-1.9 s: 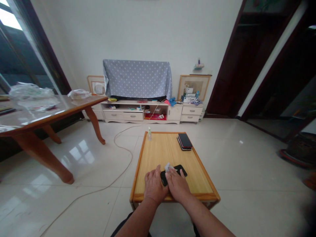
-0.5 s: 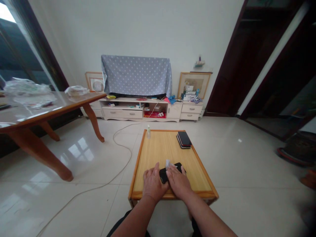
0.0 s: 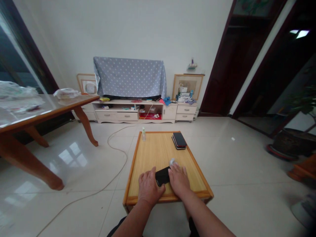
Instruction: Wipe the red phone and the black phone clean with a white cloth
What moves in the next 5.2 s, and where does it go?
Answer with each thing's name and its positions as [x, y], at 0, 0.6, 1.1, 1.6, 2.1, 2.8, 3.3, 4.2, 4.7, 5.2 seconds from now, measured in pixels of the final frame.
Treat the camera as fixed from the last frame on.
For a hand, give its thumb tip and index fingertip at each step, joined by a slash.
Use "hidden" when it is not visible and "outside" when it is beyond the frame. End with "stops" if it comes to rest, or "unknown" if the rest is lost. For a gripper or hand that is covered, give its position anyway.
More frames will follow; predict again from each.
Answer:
white cloth: [172, 163] [174, 165] [174, 171] [181, 168] [178, 170] [160, 180] [160, 176] [163, 170] [169, 170] [177, 173]
right hand: [168, 172]/[168, 167] [174, 173]/[173, 169] [173, 180]/[171, 175] [180, 177]/[178, 173] [177, 181]/[175, 176] [163, 189]/[160, 181] [159, 185]/[156, 181] [165, 178]/[162, 171] [171, 183]/[165, 176] [183, 171]/[179, 171]

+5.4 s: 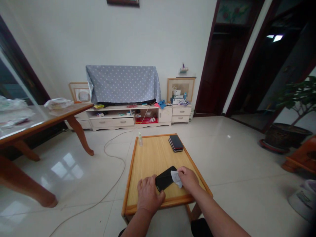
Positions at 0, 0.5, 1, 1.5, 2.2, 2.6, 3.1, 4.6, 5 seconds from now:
white cloth: [176, 178] [168, 176] [170, 178] [173, 173] [163, 181] [165, 174] [156, 180] [175, 176] [175, 170]
right hand: [180, 172]/[178, 175] [168, 185]/[163, 178] [172, 184]/[167, 182] [176, 176]/[173, 178] [170, 187]/[165, 178] [173, 180]/[168, 171] [164, 188]/[157, 179] [181, 188]/[177, 177] [182, 178]/[176, 170]

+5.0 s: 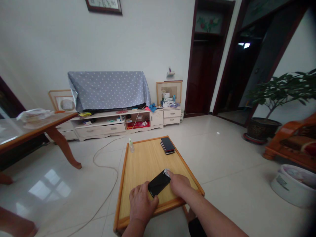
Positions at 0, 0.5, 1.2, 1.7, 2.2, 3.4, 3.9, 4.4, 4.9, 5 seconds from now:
white cloth: [167, 172] [169, 173] [155, 183] [155, 190] [157, 186] [163, 176] [160, 178] [152, 181] [161, 176] [156, 183]
right hand: [174, 180]/[169, 173] [175, 179]/[170, 175] [159, 183]/[159, 185] [161, 189]/[160, 190] [162, 185]/[162, 186] [166, 179]/[164, 181] [162, 181]/[161, 184] [153, 185]/[151, 188] [162, 180]/[160, 182] [159, 185]/[157, 187]

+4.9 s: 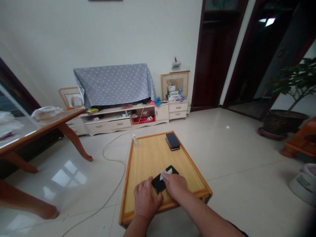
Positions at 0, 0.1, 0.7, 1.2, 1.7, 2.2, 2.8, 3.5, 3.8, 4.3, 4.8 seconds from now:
white cloth: [165, 174] [160, 180] [158, 186] [159, 186] [158, 186] [165, 177] [158, 181] [155, 181] [157, 177] [158, 177] [168, 173]
right hand: [166, 179]/[164, 180] [163, 183]/[161, 185] [166, 186]/[164, 186] [165, 188]/[164, 185] [165, 188]/[165, 186] [172, 180]/[169, 180] [162, 185]/[161, 186] [157, 187]/[155, 187] [162, 182]/[160, 182] [163, 182]/[160, 183] [171, 173]/[169, 172]

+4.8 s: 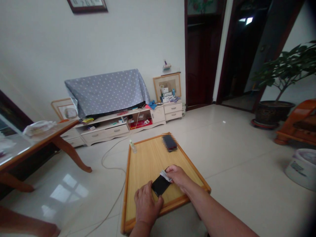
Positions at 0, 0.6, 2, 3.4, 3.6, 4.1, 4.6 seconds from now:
black phone: [162, 182] [163, 181] [164, 179] [167, 176] [166, 175] [166, 175] [165, 178]
white cloth: [166, 176] [164, 178] hidden [170, 169] [164, 174] [165, 173] [171, 167]
left hand: [157, 197]/[152, 183] [157, 197]/[153, 184] [160, 192]/[157, 184] [166, 187]/[166, 182] stops

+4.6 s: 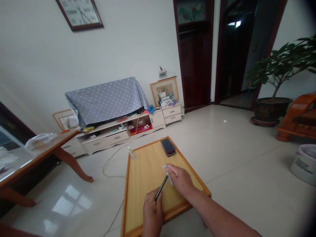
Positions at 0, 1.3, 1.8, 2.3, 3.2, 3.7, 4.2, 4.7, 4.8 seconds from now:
white cloth: [168, 173] [167, 176] [170, 171] [170, 169] [164, 180] [163, 180] [168, 178] [170, 175] [166, 180]
right hand: [167, 172]/[163, 168] [166, 173]/[162, 171] [169, 166]/[166, 165] [173, 165]/[170, 165] [166, 173]/[164, 175] [166, 174]/[163, 174] [169, 170]/[165, 170] [170, 169]/[166, 169] [169, 172]/[165, 170]

